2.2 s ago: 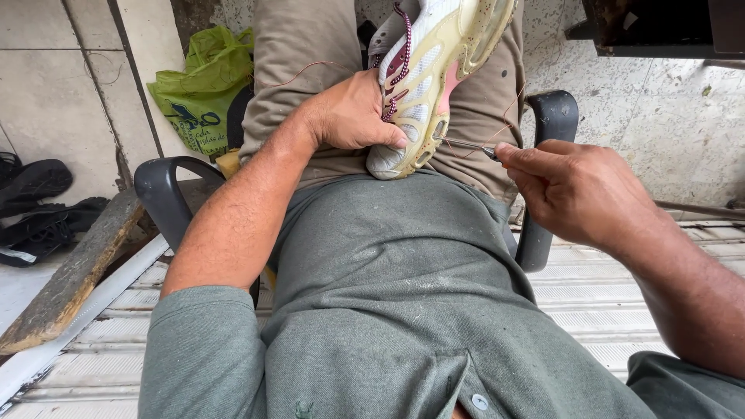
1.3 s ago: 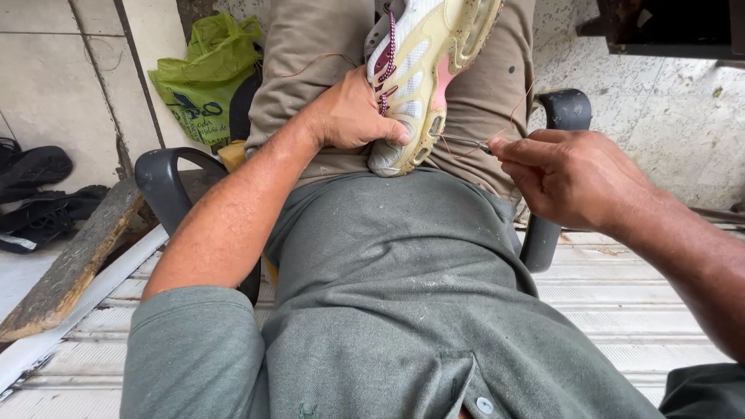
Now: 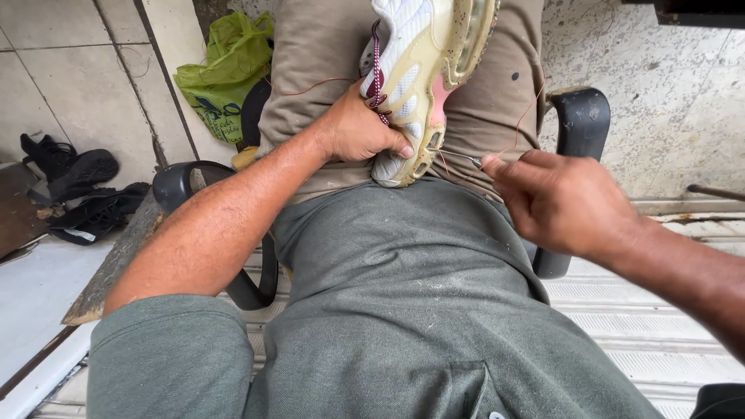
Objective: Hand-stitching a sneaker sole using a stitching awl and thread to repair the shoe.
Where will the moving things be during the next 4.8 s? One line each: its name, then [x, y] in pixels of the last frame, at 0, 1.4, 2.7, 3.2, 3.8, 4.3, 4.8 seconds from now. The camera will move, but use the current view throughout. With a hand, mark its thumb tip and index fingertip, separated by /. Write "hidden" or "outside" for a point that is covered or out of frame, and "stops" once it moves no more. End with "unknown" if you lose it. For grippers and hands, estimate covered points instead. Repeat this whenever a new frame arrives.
white and cream sneaker: [424, 76] [417, 77] [411, 76] [424, 70] [440, 96] stops
orange-handled stitching awl: [487, 164] [469, 143] [526, 147] [570, 93] [577, 112] stops
thin reddish-brown thread: [521, 119] [485, 114] [479, 91] [503, 49] [500, 60] [297, 51] [503, 56]
left hand: [409, 156]/[412, 115] [404, 148]/[402, 105] [408, 127]/[407, 83] [427, 111]/[431, 83] [411, 129]/[418, 95] [191, 32]/[209, 41] [414, 146]/[386, 89]
right hand: [504, 183]/[483, 167] [474, 165]/[472, 159] [429, 153]/[475, 146] [498, 96]/[498, 123] [502, 117]/[510, 129] [501, 114]/[510, 126] [496, 113]/[511, 126]

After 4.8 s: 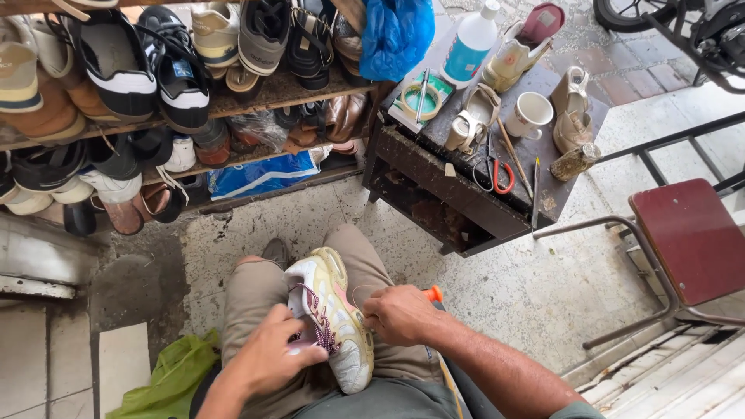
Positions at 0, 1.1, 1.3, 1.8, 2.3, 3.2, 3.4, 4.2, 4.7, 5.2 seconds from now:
white and cream sneaker: [333, 317] [319, 326] [320, 321] [327, 323] [336, 315] stops
orange-handled stitching awl: [412, 301] [409, 317] [410, 315] [404, 323] [395, 329] [378, 375] stops
thin reddish-brown thread: [359, 289] [362, 286] [357, 281] [334, 300] [341, 298] [304, 313] stops
left hand: [327, 348]/[304, 327] [344, 348]/[334, 344] [344, 340]/[326, 340] [333, 334]/[319, 330] [335, 337]/[324, 326] [328, 340]/[324, 330] stops
right hand: [371, 318]/[383, 322] [374, 326]/[375, 327] [371, 324]/[374, 324] [352, 346]/[363, 334] [366, 347]/[388, 338] [366, 376]/[368, 362] [371, 326]/[374, 308] [394, 341]/[390, 348] [360, 279]/[373, 275] [379, 382]/[385, 376]

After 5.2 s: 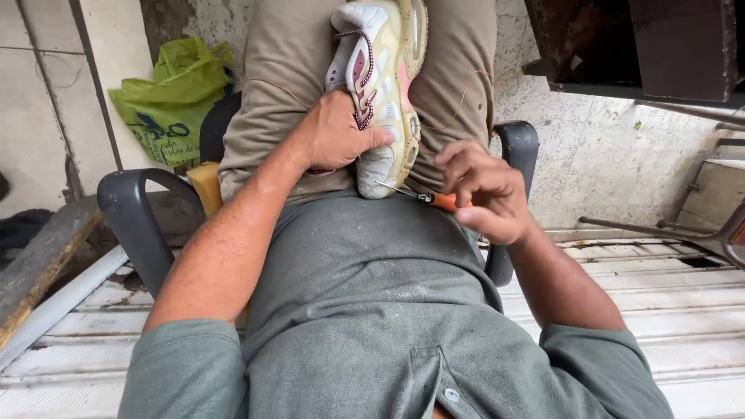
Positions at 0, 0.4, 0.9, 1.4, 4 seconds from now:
white and cream sneaker: [385, 91] [386, 92] [377, 89] [380, 96] [336, 95]
left hand: [392, 137]/[386, 116] [393, 135]/[376, 122] [387, 134]/[390, 113] [369, 141]/[344, 126] [143, 104]/[108, 82]
right hand: [457, 220]/[459, 212] [502, 216]/[523, 212] [506, 125]/[515, 123] [556, 104]/[565, 95] outside

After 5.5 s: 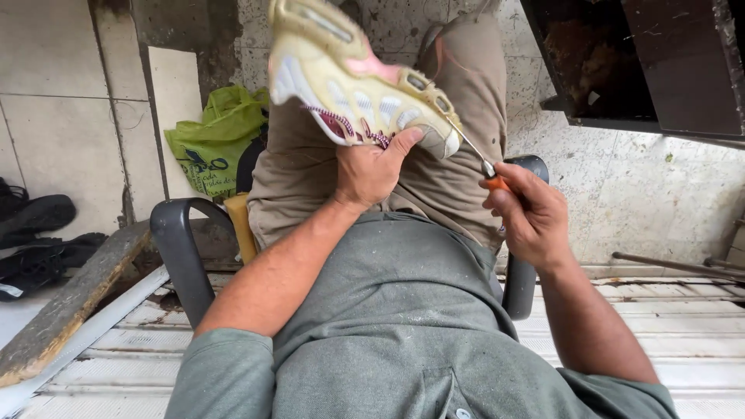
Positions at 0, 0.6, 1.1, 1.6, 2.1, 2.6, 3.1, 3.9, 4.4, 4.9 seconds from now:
white and cream sneaker: [355, 84] [357, 101] [355, 101] [350, 99] stops
orange-handled stitching awl: [490, 173] [479, 167] [477, 161] [472, 152] [475, 142] [476, 140] [478, 149] [471, 139] [469, 133] [466, 134]
left hand: [425, 138]/[392, 110] [413, 142]/[391, 120] [406, 140]/[395, 121] [410, 140]/[397, 119] [404, 136]/[395, 117] stops
right hand: [494, 193]/[495, 167] [484, 178]/[481, 160] [478, 170]/[474, 150] [474, 164]/[466, 147] [473, 158]/[463, 139] [463, 157]/[455, 147] [471, 154]/[461, 135] [460, 151]/[453, 133] [461, 150]/[454, 131] [456, 146]/[449, 137]

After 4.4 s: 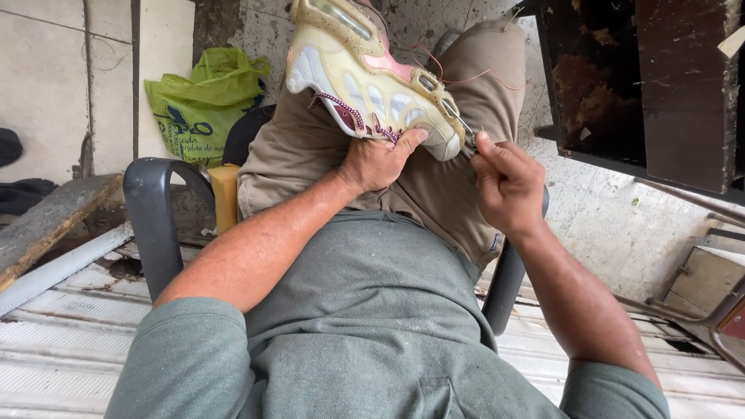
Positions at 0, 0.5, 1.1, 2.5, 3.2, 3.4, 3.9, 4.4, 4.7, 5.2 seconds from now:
white and cream sneaker: [365, 79] [366, 78] [365, 78] [370, 128] [372, 125] [374, 126] [372, 125] [372, 124] [371, 122] [372, 128]
orange-handled stitching awl: [476, 142] [475, 142] [478, 134] [489, 174] [487, 159] [487, 159] [483, 151] [483, 150] [482, 150] [475, 161]
left hand: [426, 125]/[417, 102] [427, 126]/[417, 99] [429, 121]/[418, 95] [430, 167]/[398, 122] [428, 162]/[384, 119] [429, 162]/[383, 119] [428, 159]/[382, 112] [427, 157]/[380, 115] [426, 161]/[376, 117] [428, 162]/[384, 124]
right hand: [479, 157]/[477, 137] [475, 152]/[471, 141] [476, 145]/[474, 127] [494, 186]/[493, 164] [491, 178]/[487, 159] [491, 173]/[488, 160] [492, 167]/[487, 149] [491, 163]/[485, 152] [493, 160]/[482, 146] [471, 166]/[468, 150]

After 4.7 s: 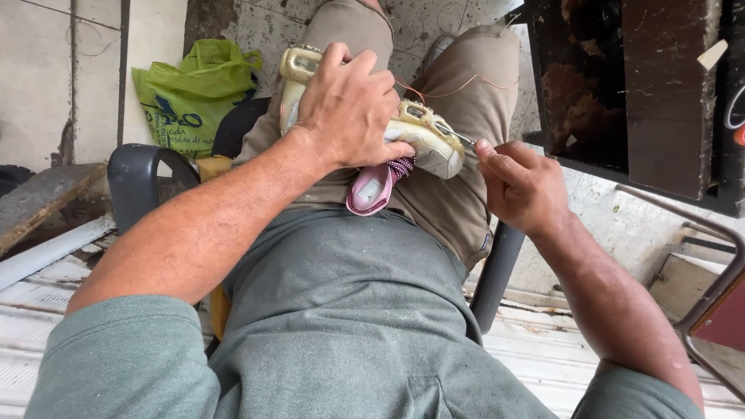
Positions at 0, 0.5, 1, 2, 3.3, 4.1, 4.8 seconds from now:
white and cream sneaker: [367, 116] [368, 122] [365, 121] [366, 123] [367, 134] [363, 128] [362, 130]
orange-handled stitching awl: [476, 148] [469, 158] [462, 147] [467, 157] [455, 158] stops
thin reddish-brown thread: [459, 88] [459, 88] [459, 88] [459, 95] [444, 140] [426, 129] [381, 55]
left hand: [421, 157]/[372, 112] [422, 159]/[380, 119] [421, 158]/[381, 116] [407, 123]/[402, 120] [425, 129]/[412, 145] [397, 112]/[384, 128] [399, 120]/[401, 136]
right hand: [487, 159]/[476, 145] [465, 164]/[462, 148] [441, 144]/[464, 150] [436, 142]/[464, 152] [439, 150]/[457, 154] stops

